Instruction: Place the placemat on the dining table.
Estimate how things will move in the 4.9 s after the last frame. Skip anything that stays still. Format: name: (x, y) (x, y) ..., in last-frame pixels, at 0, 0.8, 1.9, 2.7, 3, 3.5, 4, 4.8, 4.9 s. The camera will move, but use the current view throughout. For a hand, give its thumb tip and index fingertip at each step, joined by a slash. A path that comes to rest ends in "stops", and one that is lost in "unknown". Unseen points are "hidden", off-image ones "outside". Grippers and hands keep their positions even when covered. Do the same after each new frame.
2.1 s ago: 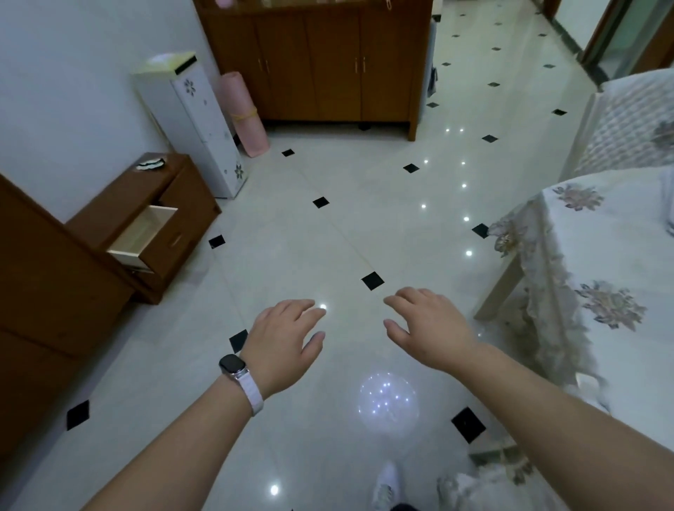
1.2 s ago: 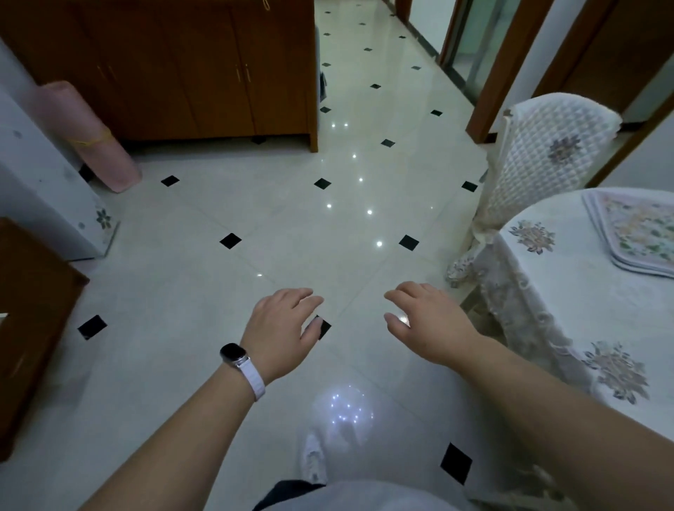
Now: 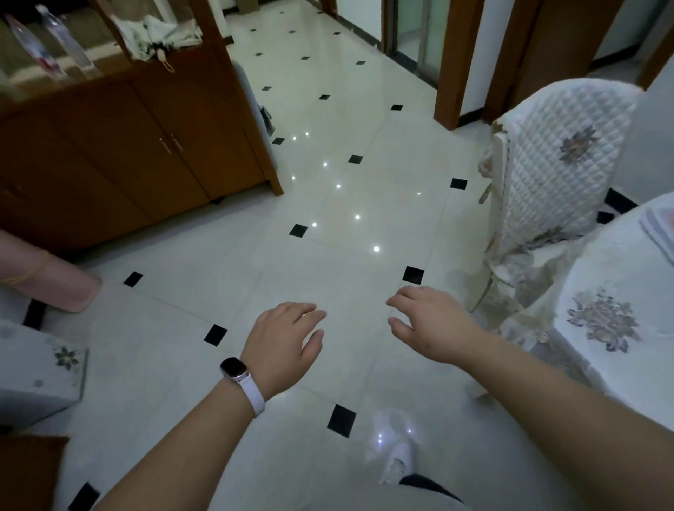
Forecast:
pink-bordered placemat with peach flowers and green leaves: (664, 224) (664, 224) (664, 224) outside outside outside outside outside outside
left hand: (316, 332)/(319, 319) (436, 207)/(440, 205) (579, 178)/(583, 184) (667, 203)/outside outside outside outside outside outside
right hand: (390, 316)/(388, 301) (493, 225)/(498, 225) (632, 233)/(649, 240) outside outside outside outside outside outside

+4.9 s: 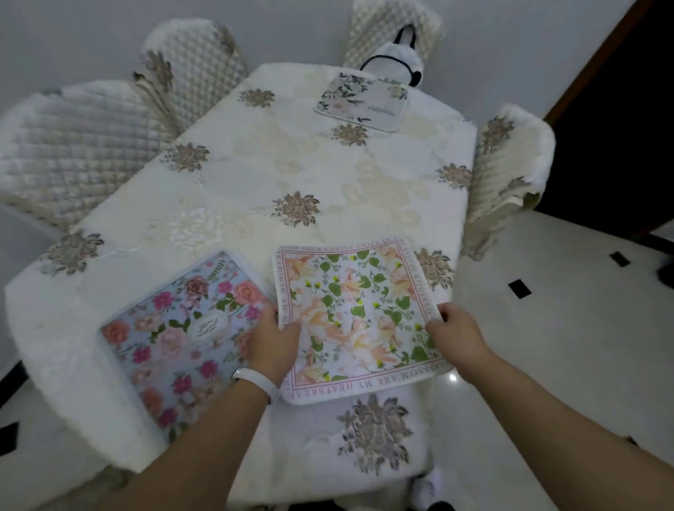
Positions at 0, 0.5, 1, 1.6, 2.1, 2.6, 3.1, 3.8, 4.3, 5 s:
pink-bordered placemat with peach flowers and green leaves: (356, 316) (534, 319) outside (645, 149) (633, 118) (621, 83) (552, 66) (471, 95) (466, 130) (449, 148)
left hand: (296, 317)/(294, 307) (442, 311)/(437, 305) (577, 264)/(578, 258) (565, 147)/(567, 139) (563, 119)/(565, 114) (569, 88)/(571, 83) (509, 86)/(509, 80) (448, 132)/(445, 128) (449, 168)/(448, 166) (429, 189)/(422, 191)
right hand: (433, 322)/(426, 318) (574, 333)/(566, 324) outside outside/(673, 194) (654, 164)/(652, 159) (629, 115)/(625, 110) (561, 83)/(560, 79) (472, 97)/(467, 97) (460, 137)/(459, 138) (447, 144)/(448, 144)

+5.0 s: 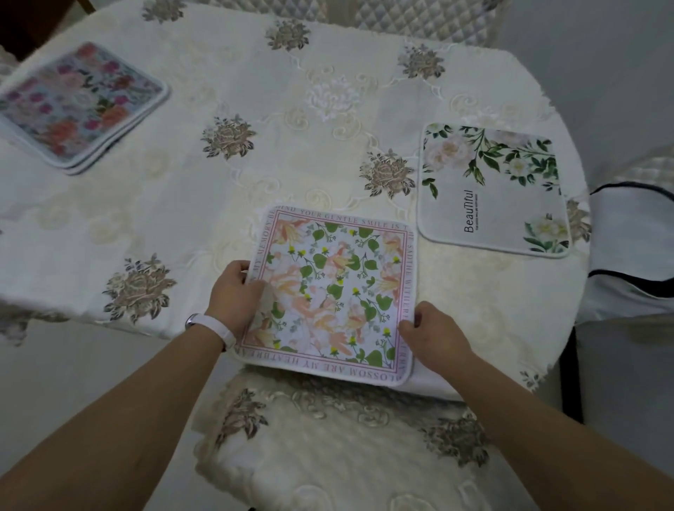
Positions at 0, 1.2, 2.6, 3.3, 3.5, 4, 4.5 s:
pink-bordered placemat with peach flowers and green leaves: (331, 292) (332, 286) (325, 287) (326, 293) (326, 297) (341, 337) (341, 337)
left hand: (262, 277)/(258, 267) (328, 234)/(321, 203) (304, 315)/(304, 272) (279, 283)/(268, 249) (271, 306)/(261, 271) (224, 360)/(220, 344) outside/(97, 510)
right hand: (403, 319)/(411, 323) (359, 238)/(371, 210) (356, 332)/(372, 291) (392, 288)/(414, 262) (387, 311)/(410, 282) (358, 322)/(364, 305) (255, 436)/(255, 387)

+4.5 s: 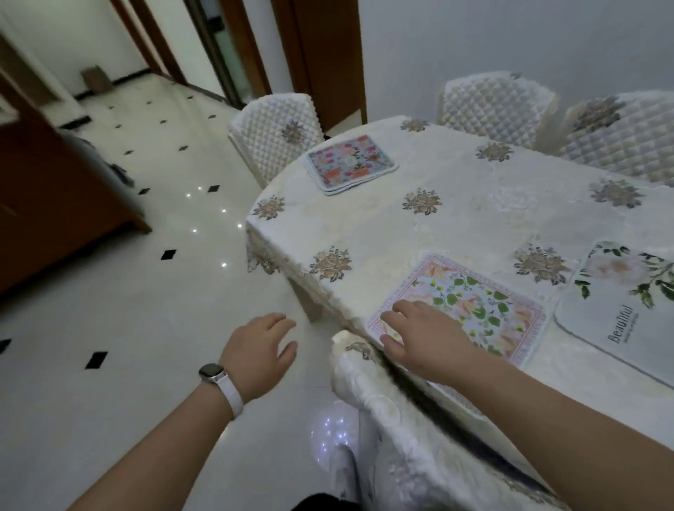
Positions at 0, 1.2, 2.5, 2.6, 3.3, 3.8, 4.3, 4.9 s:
left hand: (293, 344)/(288, 332) (70, 307)/(80, 299) (131, 183)/(137, 183) (138, 179)/(144, 180) (157, 146)/(169, 145) (194, 131)/(204, 132) (245, 126)/(256, 130) (303, 137)/(311, 139)
right hand: (382, 334)/(386, 322) (118, 283)/(134, 270) (166, 174)/(176, 172) (168, 167)/(181, 167) (187, 147)/(201, 148) (225, 135)/(238, 138) (271, 147)/(284, 151) (311, 166)/(324, 174)

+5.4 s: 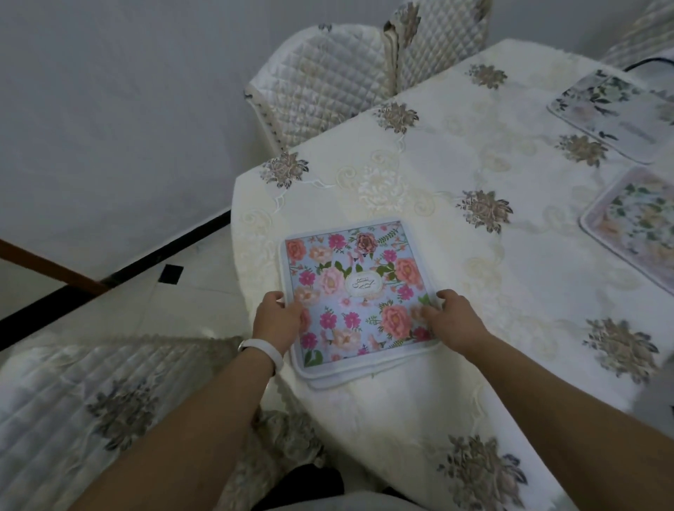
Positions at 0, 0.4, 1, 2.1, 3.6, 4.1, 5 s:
light blue placemat with pink and orange roses: (359, 296) (354, 295) (357, 301) (54, 484) outside outside outside
left hand: (299, 295)/(286, 293) (290, 299)/(289, 294) (296, 313)/(296, 307) outside outside outside outside
right hand: (420, 306)/(437, 296) (415, 297)/(418, 293) (429, 305)/(426, 300) (123, 495)/(118, 483) outside outside outside

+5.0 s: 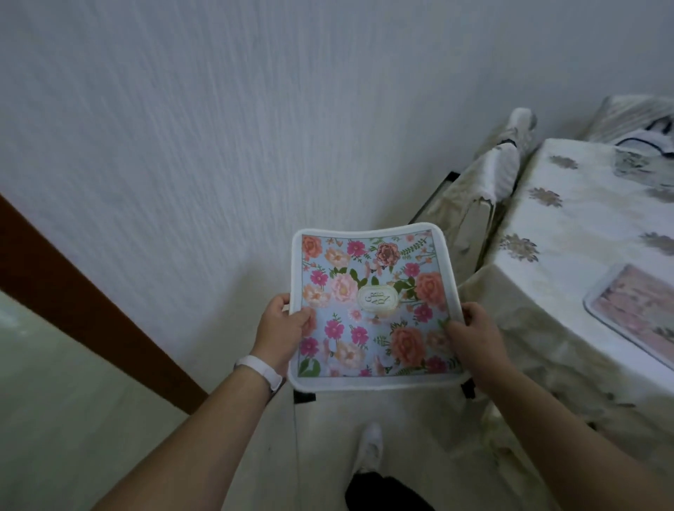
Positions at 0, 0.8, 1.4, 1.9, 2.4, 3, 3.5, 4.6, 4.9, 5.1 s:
light blue placemat with pink and orange roses: (375, 307) (439, 190) (467, 135) (510, 143) (534, 146) (567, 182) (568, 208) (560, 228) stops
left hand: (309, 309)/(305, 303) (397, 181)/(393, 179) (434, 124)/(435, 121) (482, 131)/(485, 127) (512, 128)/(516, 124) (558, 162)/(560, 163) (568, 191)/(571, 190) (600, 227)/(619, 235) (600, 224)/(623, 228) (590, 213)/(611, 213)
right hand: (446, 321)/(447, 312) (487, 204)/(490, 201) (499, 152)/(502, 153) (534, 165)/(535, 165) (557, 170)/(556, 171) (571, 204)/(575, 206) (557, 227)/(560, 229) (590, 222)/(610, 232) (604, 236)/(625, 251) (590, 241)/(612, 256)

